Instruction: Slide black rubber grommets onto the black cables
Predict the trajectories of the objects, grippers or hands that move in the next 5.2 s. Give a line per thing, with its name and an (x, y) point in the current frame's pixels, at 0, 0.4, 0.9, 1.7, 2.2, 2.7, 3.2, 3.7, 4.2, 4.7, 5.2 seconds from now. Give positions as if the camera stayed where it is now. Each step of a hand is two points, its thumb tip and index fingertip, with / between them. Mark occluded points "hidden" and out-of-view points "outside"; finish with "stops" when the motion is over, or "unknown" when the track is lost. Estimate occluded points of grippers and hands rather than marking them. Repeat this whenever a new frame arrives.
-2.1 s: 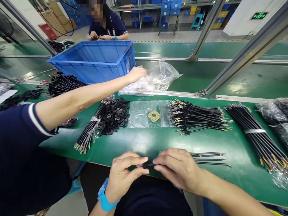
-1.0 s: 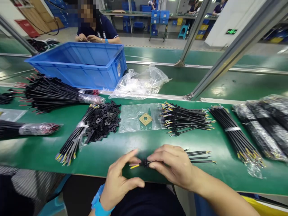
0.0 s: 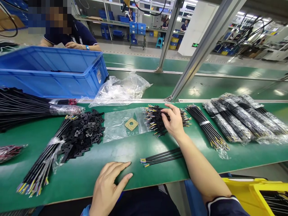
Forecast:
black cable with colored wire tips: hidden hidden (164, 154) (165, 153) (152, 141) (157, 137) (145, 153) (144, 160) (149, 168) (153, 169) (152, 163)
black rubber grommet: hidden hidden hidden (112, 160) (117, 163) (116, 164) (110, 163) (112, 170) (129, 178) (133, 180) (138, 168)
left hand: (130, 173)/(130, 164) (131, 173)/(131, 165) (81, 158)/(76, 149) (111, 161)/(112, 158) (117, 164)/(118, 161) (116, 165)/(116, 163) (110, 165)/(109, 163) (115, 171)/(111, 168) (131, 179)/(127, 177) (138, 180)/(135, 180) (114, 173)/(111, 157)
right hand: (163, 114)/(160, 110) (158, 116)/(155, 107) (153, 146)/(155, 145) (153, 152)/(153, 154) (144, 140)/(142, 140) (146, 135)/(140, 131) (139, 151)/(130, 150) (144, 165)/(131, 163) (139, 175)/(136, 173) (135, 179)/(136, 184) (139, 171)/(138, 169)

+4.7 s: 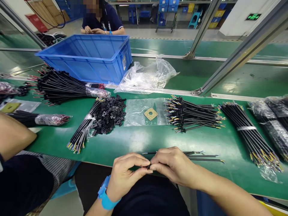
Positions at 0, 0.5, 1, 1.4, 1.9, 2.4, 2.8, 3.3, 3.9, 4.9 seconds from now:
black cable with colored wire tips: (171, 163) (172, 158) (166, 157) (169, 153) (199, 111) hidden hidden hidden hidden hidden
black rubber grommet: (149, 167) (155, 157) (148, 163) (153, 154) (185, 108) hidden hidden hidden hidden hidden
black cable with colored wire tips: hidden hidden (172, 150) (172, 150) (172, 150) (171, 152) (168, 137) (175, 132) (177, 133) (154, 151)
black rubber grommet: hidden hidden hidden hidden hidden hidden hidden (112, 136) (112, 137) (123, 147)
left hand: (154, 168)/(150, 167) (132, 155)/(130, 139) (152, 166)/(147, 161) (140, 161)/(137, 152) (130, 153)/(129, 149) (127, 151)/(128, 148) (103, 138)/(102, 133) (112, 138)/(113, 135) (109, 140)/(114, 136) (124, 149)/(124, 144)
right hand: (151, 166)/(150, 171) (156, 160)/(155, 158) (156, 164)/(150, 161) (163, 151)/(157, 148) (192, 110)/(188, 106) (170, 152)/(168, 151) (162, 134)/(160, 135) (167, 128)/(161, 125) (168, 128)/(160, 121) (163, 150)/(148, 145)

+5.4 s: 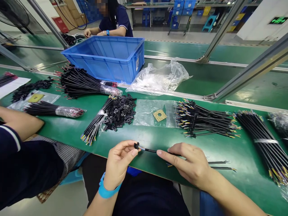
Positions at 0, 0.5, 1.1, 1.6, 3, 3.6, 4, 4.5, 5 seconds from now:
black cable with colored wire tips: (170, 155) (175, 153) (177, 160) (174, 162) (208, 132) hidden hidden hidden hidden
black rubber grommet: (137, 146) (143, 155) (150, 160) (156, 163) (191, 131) hidden hidden hidden hidden
black cable with colored wire tips: (198, 163) (198, 163) (198, 163) (198, 163) (198, 163) (189, 153) (188, 141) (187, 136) (186, 137)
black rubber grommet: hidden hidden hidden hidden hidden hidden hidden (129, 123) (131, 134)
left hand: (138, 149)/(135, 143) (143, 159)/(142, 153) (149, 161)/(150, 159) (154, 163)/(157, 163) (147, 154)/(147, 147) (146, 154)/(147, 148) (127, 134)/(126, 129) (129, 122)/(127, 122) (129, 138)/(132, 135)
right hand: (175, 155)/(159, 151) (171, 155)/(162, 153) (162, 161)/(159, 160) (159, 164)/(158, 166) (192, 132)/(193, 133) (173, 148)/(174, 150) (173, 134)/(169, 132) (173, 130)/(164, 125) (174, 129)/(167, 122)

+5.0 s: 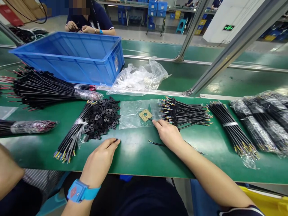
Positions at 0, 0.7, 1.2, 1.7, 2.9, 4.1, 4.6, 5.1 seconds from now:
black cable with colored wire tips: (171, 133) (171, 132) (155, 154) (159, 155) (161, 166) (159, 162) (185, 129) (187, 127)
black rubber grommet: (118, 140) (115, 141) (122, 152) (123, 154) (144, 171) (145, 169) (171, 130) (173, 128)
left hand: (115, 145)/(119, 141) (118, 144)/(118, 143) (118, 154)/(117, 142) (119, 155)/(116, 144) (147, 175)/(134, 153) (149, 172)/(147, 164) (136, 159)/(136, 159) (132, 157)/(131, 168)
right hand: (161, 127)/(154, 121) (162, 127)/(152, 120) (160, 151)/(145, 148) (159, 165)/(142, 157) (150, 168)/(148, 169) (151, 169)/(147, 168) (175, 134)/(172, 133) (179, 129)/(180, 130)

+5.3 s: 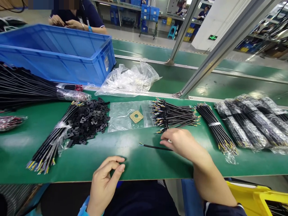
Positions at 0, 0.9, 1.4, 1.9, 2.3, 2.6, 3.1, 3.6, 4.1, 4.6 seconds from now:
black cable with colored wire tips: (166, 149) (170, 152) (172, 153) (145, 148) (129, 152) (148, 137) (154, 133) (151, 133) (152, 128) (153, 131)
black rubber grommet: hidden hidden hidden hidden hidden hidden hidden (102, 124) (105, 132) (108, 136)
left hand: (120, 163)/(120, 174) (124, 162)/(123, 168) (126, 162)/(124, 155) (122, 160)/(122, 165) (99, 151)/(108, 153) (80, 147)/(80, 140) (83, 145)/(82, 143) (99, 129)/(101, 123) (105, 136)/(105, 137) (108, 137)/(108, 136)
right hand: (164, 138)/(166, 139) (163, 143)/(164, 142) (156, 149)/(153, 152) (143, 154)/(140, 158) (131, 157)/(127, 159) (145, 136)/(139, 134) (149, 129)/(142, 124) (148, 127)/(142, 122) (151, 135)/(143, 129) (151, 139)/(143, 134)

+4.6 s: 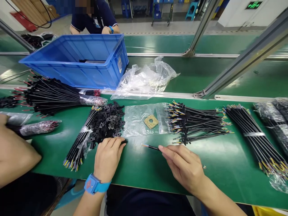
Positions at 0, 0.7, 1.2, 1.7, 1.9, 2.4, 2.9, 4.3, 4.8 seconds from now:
black cable with colored wire tips: (174, 155) (167, 160) (172, 162) (175, 167) (171, 169) (169, 171) (169, 170) (213, 153) (201, 136)
black rubber grommet: (125, 142) (134, 153) (142, 155) (145, 165) (146, 168) (152, 171) (151, 171) (194, 151) (188, 138)
left hand: (124, 142)/(124, 141) (133, 153)/(134, 148) (138, 157)/(142, 152) (142, 164)/(145, 165) (142, 167)/(145, 167) (148, 172)/(150, 171) (146, 171)/(144, 151) (167, 165)/(169, 156) (180, 154)/(178, 142)
right hand: (169, 152)/(160, 147) (164, 159)/(153, 155) (167, 162)/(155, 156) (161, 169)/(156, 164) (157, 171)/(154, 169) (156, 173)/(152, 174) (156, 173)/(153, 172) (200, 154)/(192, 147) (199, 138)/(198, 130)

